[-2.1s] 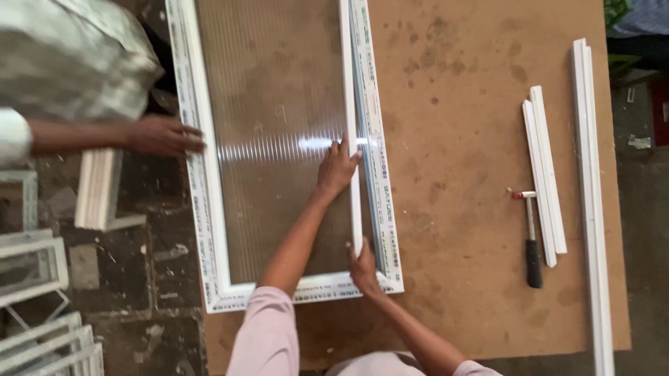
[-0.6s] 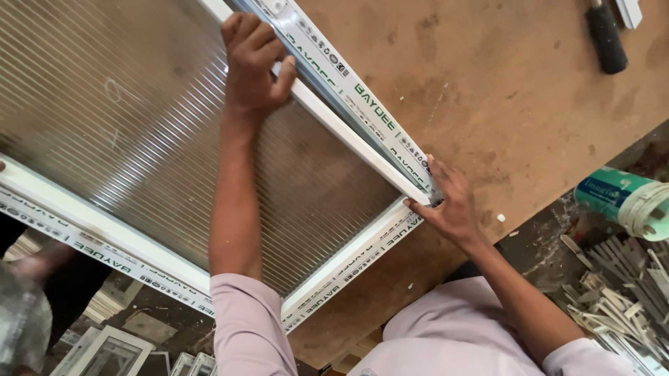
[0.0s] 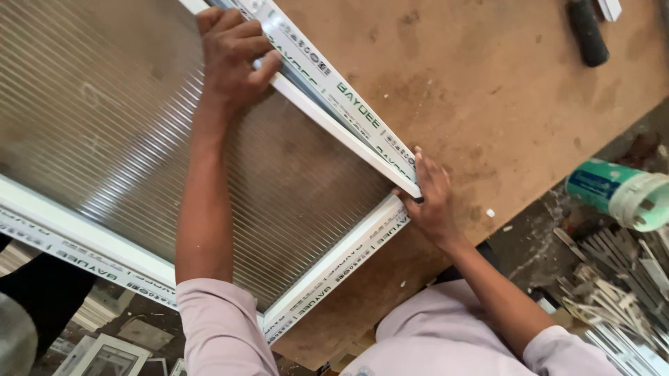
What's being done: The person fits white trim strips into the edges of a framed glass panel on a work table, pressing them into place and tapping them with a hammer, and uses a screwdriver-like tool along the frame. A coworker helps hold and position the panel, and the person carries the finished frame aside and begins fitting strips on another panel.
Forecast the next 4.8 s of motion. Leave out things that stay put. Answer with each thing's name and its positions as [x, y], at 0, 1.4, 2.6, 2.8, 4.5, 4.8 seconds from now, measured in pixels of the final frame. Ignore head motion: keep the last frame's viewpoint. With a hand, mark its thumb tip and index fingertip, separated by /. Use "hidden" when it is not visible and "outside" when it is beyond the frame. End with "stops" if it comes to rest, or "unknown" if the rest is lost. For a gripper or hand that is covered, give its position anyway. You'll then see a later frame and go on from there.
long white trim strip: [261, 69] [247, 66] [285, 98] [274, 89] [74, 71] [59, 14]
left hand: [274, 55]/[263, 61] [294, 105]/[283, 103] [296, 62]/[230, 43] [332, 78]/[262, 78] [368, 103]/[311, 118] [369, 105]/[314, 116]
right hand: [397, 192]/[419, 152] [397, 193]/[418, 173] [380, 181]/[393, 160] [371, 179]/[385, 155] unknown

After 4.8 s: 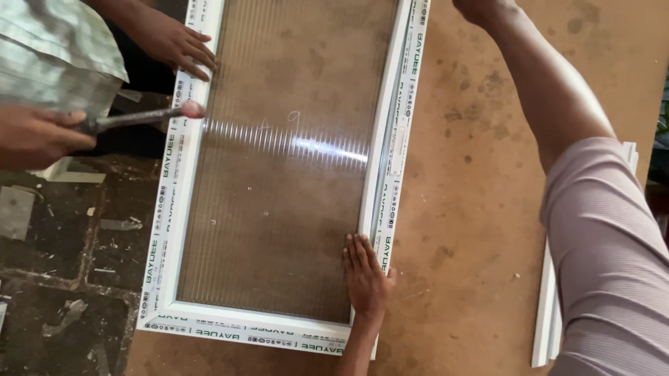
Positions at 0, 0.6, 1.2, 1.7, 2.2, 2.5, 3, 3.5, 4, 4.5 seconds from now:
long white trim strip: [378, 131] [384, 124] [388, 164] stops
black-handled hammer with red tip: hidden [496, 6] [389, 341] [399, 354] [375, 339] [381, 334] [365, 322] [406, 266] [409, 233] [411, 242]
left hand: [387, 264]/[360, 235] [391, 261]/[364, 233] [310, 297]/[302, 278] [309, 289]/[305, 270] [429, 249]/[410, 226] outside/[478, 362] [388, 295]/[358, 289] [388, 286]/[366, 287] [385, 254]/[364, 243] [387, 253]/[364, 244]

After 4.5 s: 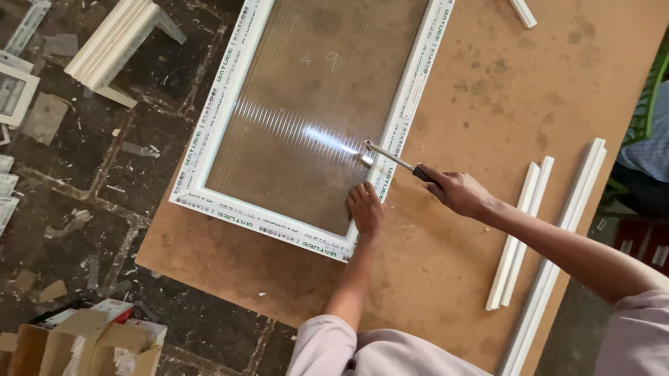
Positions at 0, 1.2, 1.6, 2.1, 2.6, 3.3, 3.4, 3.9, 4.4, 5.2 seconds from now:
black-handled hammer with red tip: [408, 166] [410, 128] [420, 106] [431, 87] [435, 53] [446, 47] [442, 35] [438, 14] [451, 6] outside
left hand: [382, 197]/[364, 183] [374, 215]/[359, 199] [373, 213]/[359, 200] [373, 214]/[357, 200] [370, 218]/[357, 205] [369, 213]/[351, 200] [370, 213]/[352, 200] [373, 188]/[354, 179] [365, 209]/[347, 198] [364, 214]/[346, 201]
right hand: [426, 186]/[422, 164] [430, 143]/[427, 131] [429, 117]/[425, 107] [448, 99]/[446, 92] [449, 66]/[447, 59] [451, 56]/[454, 51] [453, 52]/[455, 46] [451, 43]/[451, 25] [451, 18]/[449, 7] outside

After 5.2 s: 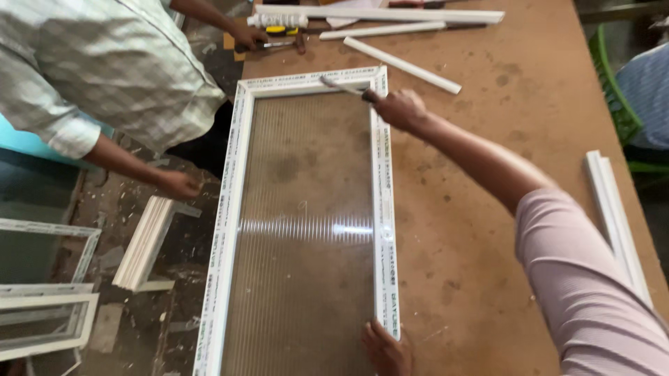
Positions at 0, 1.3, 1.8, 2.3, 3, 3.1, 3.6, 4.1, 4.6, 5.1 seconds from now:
black-handled hammer with red tip: [358, 93] [369, 62] [421, 100] outside outside outside outside outside outside outside
white framed ribbed glass panel: [307, 214] [307, 214] [307, 214] [307, 214] [297, 226] [271, 200] [271, 200] [271, 200] hidden hidden
left hand: [399, 323]/[372, 317] [400, 326]/[375, 321] [399, 324]/[375, 319] [394, 311]/[368, 303] outside outside outside outside outside outside
right hand: [379, 104]/[373, 97] [385, 77]/[384, 61] [431, 123]/[432, 125] outside outside outside outside outside outside outside

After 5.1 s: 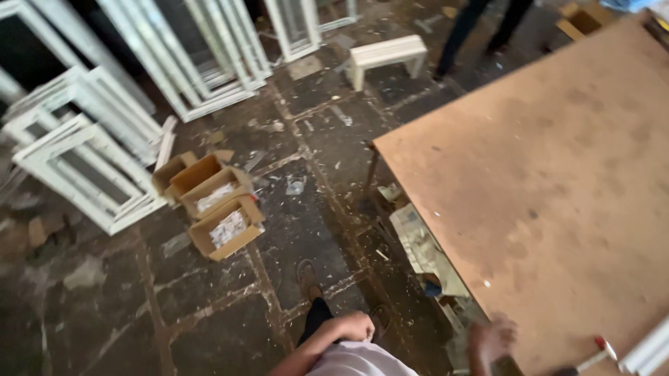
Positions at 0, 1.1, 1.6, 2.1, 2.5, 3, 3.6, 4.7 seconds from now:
empty white window frame: [178, 47] [178, 47] [178, 47] [178, 47] [178, 47] [178, 47] [175, 42] [231, 71]
left hand: [365, 339]/[372, 341] [271, 272]/[271, 275] [242, 184]/[242, 189] [240, 159]/[240, 168] [209, 67]/[211, 79] [196, 50]/[196, 57] outside [197, 34]/[226, 25]
right hand: [479, 310]/[514, 310] [350, 248]/[351, 251] [319, 106]/[322, 114] [314, 114]/[315, 121] [290, 73]/[290, 86] [256, 3]/[259, 18] [257, 45]/[256, 65] [252, 104]/[254, 110]

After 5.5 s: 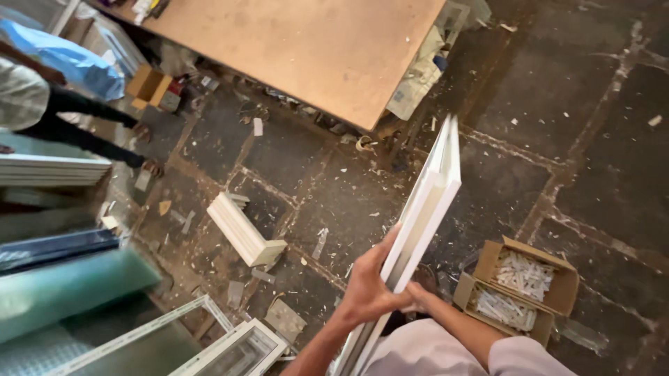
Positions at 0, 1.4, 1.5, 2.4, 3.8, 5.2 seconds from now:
empty white window frame: [408, 245] [312, 97] [316, 87] [329, 60] [302, 32] [298, 34]
left hand: [411, 291]/[396, 224] [269, 215]/[267, 205] [293, 201]/[293, 191] [388, 127]/[395, 127] [364, 96]/[368, 98] [366, 91]/[371, 91]
right hand: [391, 268]/[382, 281] [368, 75]/[370, 85] [369, 52]/[370, 63] [453, 55]/[455, 38] [444, 4]/outside outside

